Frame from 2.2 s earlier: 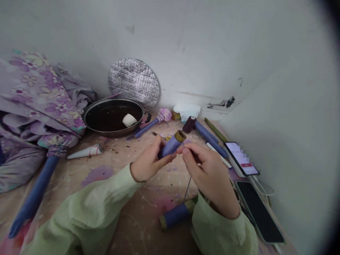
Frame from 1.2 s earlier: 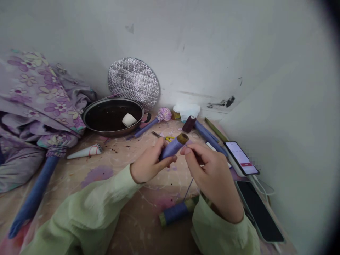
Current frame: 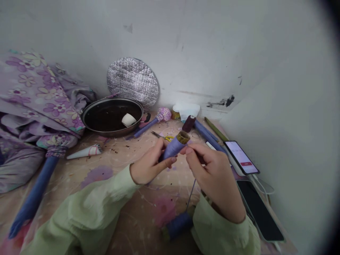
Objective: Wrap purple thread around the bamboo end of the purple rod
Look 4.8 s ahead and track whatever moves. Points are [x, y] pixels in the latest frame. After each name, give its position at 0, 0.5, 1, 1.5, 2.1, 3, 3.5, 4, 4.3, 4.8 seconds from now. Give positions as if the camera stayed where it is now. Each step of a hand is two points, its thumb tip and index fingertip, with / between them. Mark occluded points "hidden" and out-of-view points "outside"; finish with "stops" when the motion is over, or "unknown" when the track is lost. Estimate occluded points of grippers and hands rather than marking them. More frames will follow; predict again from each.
spool of purple thread: [179, 225] [179, 225] [178, 223] [178, 224] [176, 224] [177, 220] [175, 217] [175, 211] [177, 218] [180, 231]
left hand: [176, 158]/[172, 153] [174, 158]/[179, 154] [174, 151]/[173, 150] [174, 155]/[177, 147] [178, 162]/[172, 156] [177, 156]/[177, 151] [175, 160]/[180, 144] [174, 155]/[180, 149] [175, 156]/[171, 151] [175, 155]/[173, 146]
right hand: [188, 150]/[182, 160] [188, 150]/[183, 162] [186, 150]/[179, 158] [186, 151]/[179, 158] [186, 152]/[178, 157] [188, 153]/[182, 163] [183, 156]/[177, 165] [189, 153]/[183, 164] [189, 153]/[182, 163] [186, 156]/[177, 165]

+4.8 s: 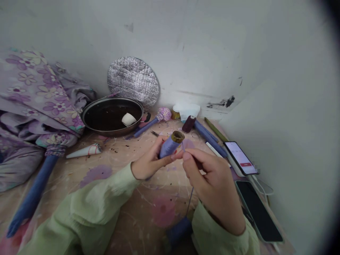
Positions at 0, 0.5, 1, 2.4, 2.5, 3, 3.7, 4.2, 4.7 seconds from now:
purple thread-wrapped bamboo rod: [167, 148] [165, 152] [164, 141] [168, 156] [169, 154] [168, 157] [168, 147] [169, 149] [169, 146]
spool of purple thread: [180, 232] [180, 231] [176, 226] [176, 226] [176, 225] [176, 226] [176, 225] stops
left hand: [175, 155]/[173, 146] [169, 149]/[174, 151] [169, 144]/[170, 144] [177, 163]/[181, 156] [175, 161]/[182, 151] [174, 158]/[176, 156] [174, 156]/[166, 148] [170, 157]/[175, 152] [171, 153]/[173, 151]
right hand: [186, 156]/[177, 165] [186, 153]/[176, 158] [184, 153]/[175, 158] [184, 156]/[176, 162] [184, 156]/[176, 163] [188, 152]/[180, 155] [186, 153]/[178, 157] [184, 154]/[177, 159] [182, 157]/[176, 154]

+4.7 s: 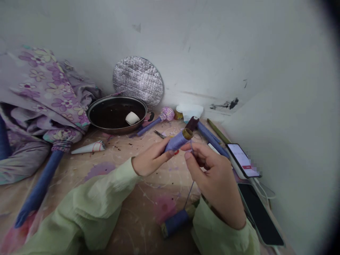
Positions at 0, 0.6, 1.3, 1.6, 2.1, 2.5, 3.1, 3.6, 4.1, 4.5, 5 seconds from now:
purple thread-wrapped bamboo rod: [173, 145] [176, 151] [174, 152] [174, 152] [169, 154] [166, 159] [167, 161] [170, 167] [172, 168] [170, 166] [172, 153]
spool of purple thread: [177, 221] [177, 222] [176, 217] stops
left hand: [176, 152]/[177, 150] [182, 160]/[177, 157] [181, 157]/[179, 154] [182, 158]/[179, 154] [173, 156]/[177, 134] [169, 151]/[174, 148] [173, 154]/[170, 156] [169, 153]/[170, 155] [110, 125]/[110, 129] [137, 139]/[139, 129] [177, 151]/[183, 140]
right hand: [187, 156]/[181, 153] [180, 152]/[186, 159] [186, 153]/[176, 153] [193, 150]/[181, 149] [185, 152]/[173, 151] [182, 156]/[170, 154] [184, 157]/[167, 153] [184, 159]/[170, 157] [189, 157]/[175, 156] [187, 159]/[173, 158] [196, 152]/[185, 155]

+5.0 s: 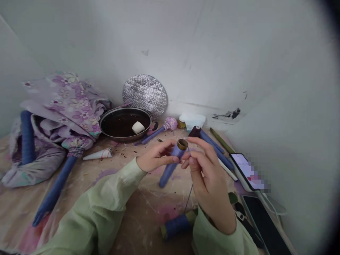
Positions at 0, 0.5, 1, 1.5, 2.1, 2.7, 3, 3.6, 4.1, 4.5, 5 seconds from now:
purple thread-wrapped bamboo rod: [173, 161] [165, 163] [174, 161] [177, 159] [176, 163] [176, 163] [176, 159] [179, 160] stops
spool of purple thread: [178, 225] [180, 234] [180, 234] [180, 236] [178, 235] [179, 236] [179, 236] [178, 231] stops
left hand: [177, 160]/[183, 150] [174, 145]/[182, 150] [183, 155]/[188, 150] [184, 157]/[189, 152] [181, 161]/[187, 147] [185, 161]/[182, 154] [185, 161]/[185, 150] [186, 164]/[186, 155] [186, 164]/[194, 153] [187, 167]/[187, 158] [185, 164]/[194, 154]
right hand: [193, 161]/[184, 163] [193, 158]/[184, 159] [188, 160]/[182, 166] [188, 159]/[180, 162] [184, 162]/[181, 164] [188, 161]/[182, 167] [187, 161]/[183, 166] [187, 162]/[181, 165] [188, 165]/[184, 174] [187, 165]/[184, 175] [186, 164]/[181, 168]

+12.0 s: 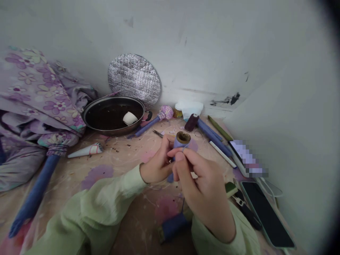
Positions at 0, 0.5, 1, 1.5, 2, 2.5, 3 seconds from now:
purple thread-wrapped bamboo rod: [178, 148] [184, 145] [181, 147] [182, 146] [186, 145] stops
spool of purple thread: [175, 226] [174, 226] [174, 224] [175, 229] [175, 233] stops
left hand: [183, 162]/[181, 148] [187, 171]/[195, 158] [183, 163]/[184, 143] [184, 164]/[191, 136] [185, 164]/[200, 146] [184, 162]/[197, 147] [185, 162]/[193, 139]
right hand: [177, 157]/[170, 164] [178, 156]/[170, 167] [179, 157]/[171, 164] [182, 155]/[177, 168] [183, 154]/[179, 171] [183, 153]/[178, 165] [186, 155]/[175, 159]

